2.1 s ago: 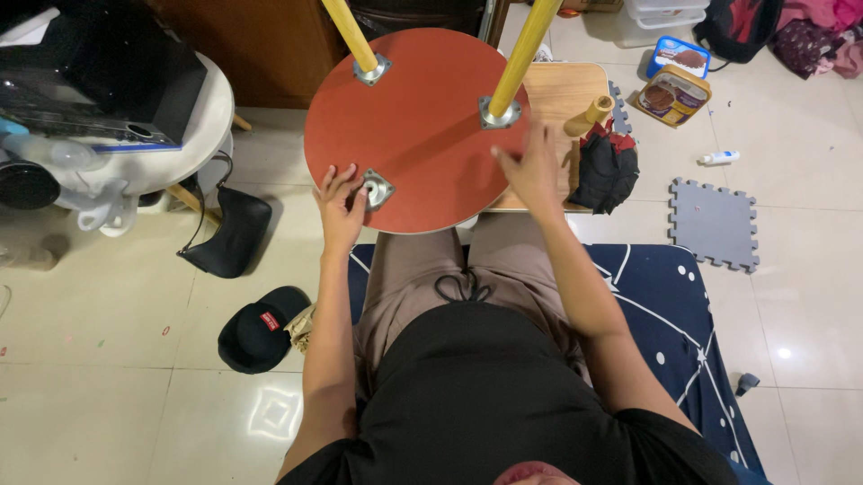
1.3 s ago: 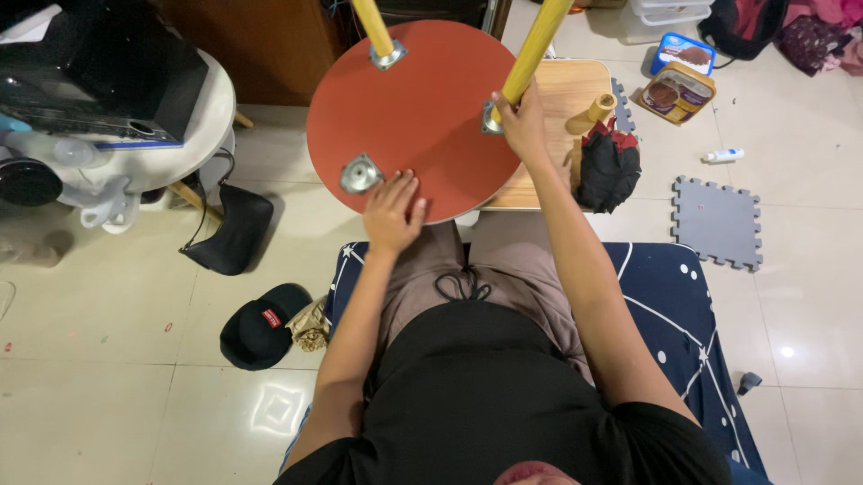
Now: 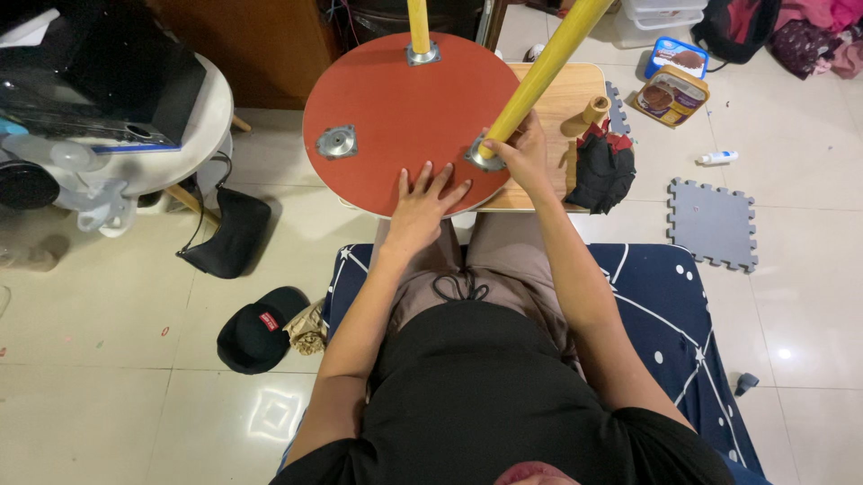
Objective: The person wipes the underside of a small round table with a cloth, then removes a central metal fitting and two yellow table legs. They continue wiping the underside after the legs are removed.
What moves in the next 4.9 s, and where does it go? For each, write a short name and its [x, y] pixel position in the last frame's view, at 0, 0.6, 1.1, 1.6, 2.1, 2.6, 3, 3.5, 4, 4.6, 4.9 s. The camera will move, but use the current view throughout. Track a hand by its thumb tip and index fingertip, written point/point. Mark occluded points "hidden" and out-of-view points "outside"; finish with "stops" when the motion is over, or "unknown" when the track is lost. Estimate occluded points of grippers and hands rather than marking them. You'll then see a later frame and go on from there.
right hand: [488, 143]/[508, 106] [478, 148]/[497, 115] [494, 150]/[505, 107] [488, 151]/[501, 108] [486, 153]/[500, 111] [484, 154]/[500, 114] [487, 154]/[495, 117] [495, 151]/[501, 113] [485, 150]/[497, 116] stops

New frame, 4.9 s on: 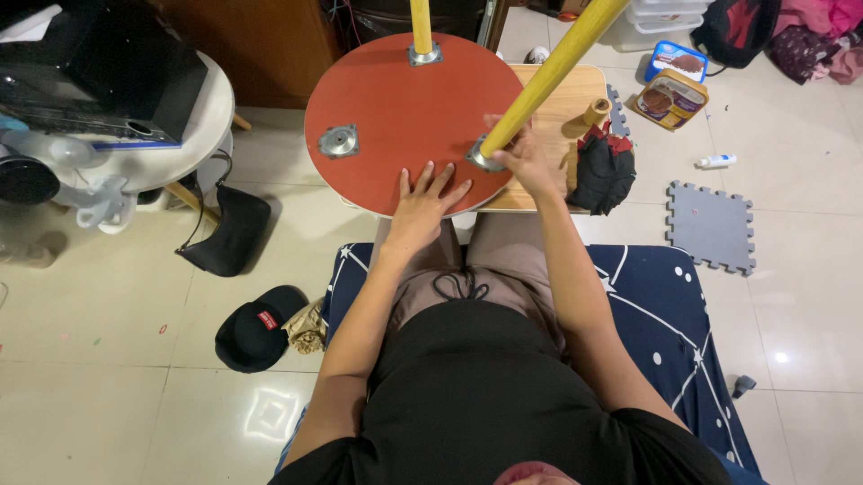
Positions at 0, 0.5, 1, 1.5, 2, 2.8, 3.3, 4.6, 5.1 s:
yellow table leg: [556, 67] [556, 66] [545, 67] [557, 67] [558, 67] [567, 64] [568, 66] [578, 67] [592, 66]
right hand: [492, 156]/[497, 117] [485, 149]/[502, 117] [490, 153]/[500, 117] [485, 151]/[501, 120] [492, 150]/[497, 109] [497, 133]/[514, 97] [509, 135]/[515, 92] [493, 139]/[513, 101] [520, 125]/[540, 69]

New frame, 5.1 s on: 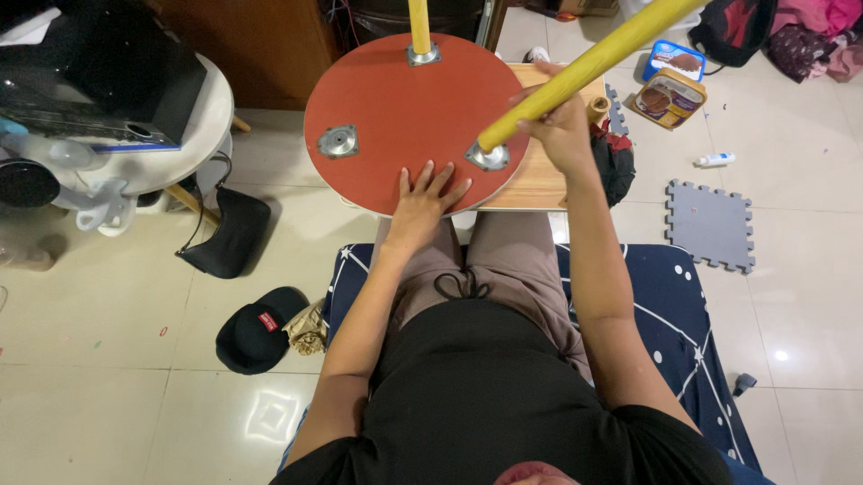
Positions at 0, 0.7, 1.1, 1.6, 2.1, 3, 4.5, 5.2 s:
round red tabletop: [417, 125] [418, 124] [419, 124] [418, 124] [419, 124] [420, 124] [435, 120] [435, 122]
yellow table leg: [589, 65] [547, 95] [546, 119] [566, 122] [568, 121] [542, 119] [558, 123] [558, 123]
left hand: [431, 208]/[468, 179] [430, 211]/[469, 180] [429, 211]/[470, 181] [427, 211]/[469, 181] [429, 210]/[469, 180] [424, 199]/[423, 174] [382, 187]/[331, 156] [387, 190]/[340, 183]
right hand: [518, 124]/[538, 68] [540, 158]/[555, 106] [544, 172]/[545, 132] [558, 169]/[563, 138] [557, 168]/[569, 142] [524, 173]/[532, 135] [469, 192]/[475, 161] [472, 179]/[473, 154]

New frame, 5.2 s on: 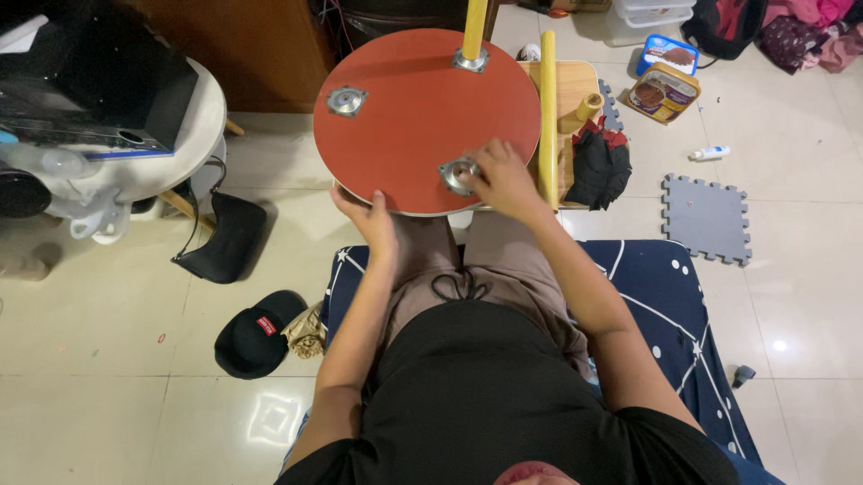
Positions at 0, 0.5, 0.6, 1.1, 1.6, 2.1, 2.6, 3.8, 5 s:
yellow table leg: [475, 26] [475, 26] [475, 26] [475, 26] [475, 26] [475, 26] [475, 26] [475, 26] [551, 54]
left hand: [379, 191]/[333, 185] [403, 198]/[352, 193] [396, 196]/[345, 188] [379, 193]/[333, 171] [364, 180]/[339, 151] [355, 179]/[336, 142] [374, 183]/[358, 168] [364, 195]/[322, 171] [379, 197]/[354, 175]
right hand: [464, 178]/[465, 153] [474, 162]/[472, 137] [470, 167]/[469, 142] [461, 189]/[464, 159] [444, 210]/[446, 172] [474, 202]/[455, 174] [476, 213]/[457, 178] [471, 206]/[455, 180] [517, 82]/[531, 74]

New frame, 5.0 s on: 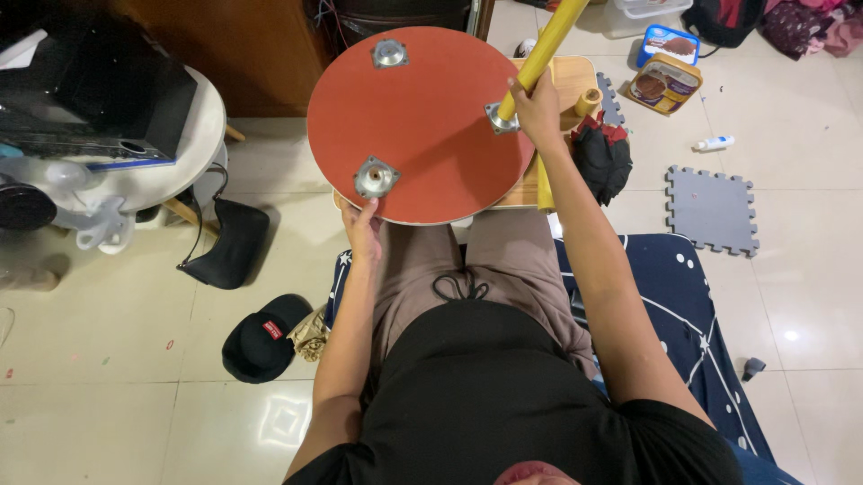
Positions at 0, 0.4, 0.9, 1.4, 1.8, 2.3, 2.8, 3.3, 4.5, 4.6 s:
right hand: [512, 80]/[526, 71] [506, 79]/[523, 75] [504, 95]/[522, 69] [504, 92]/[524, 70] [514, 95]/[533, 58] [508, 86]/[527, 64] [519, 89]/[531, 52] [514, 85]/[534, 57] [521, 88]/[535, 42] [514, 86]/[530, 47]

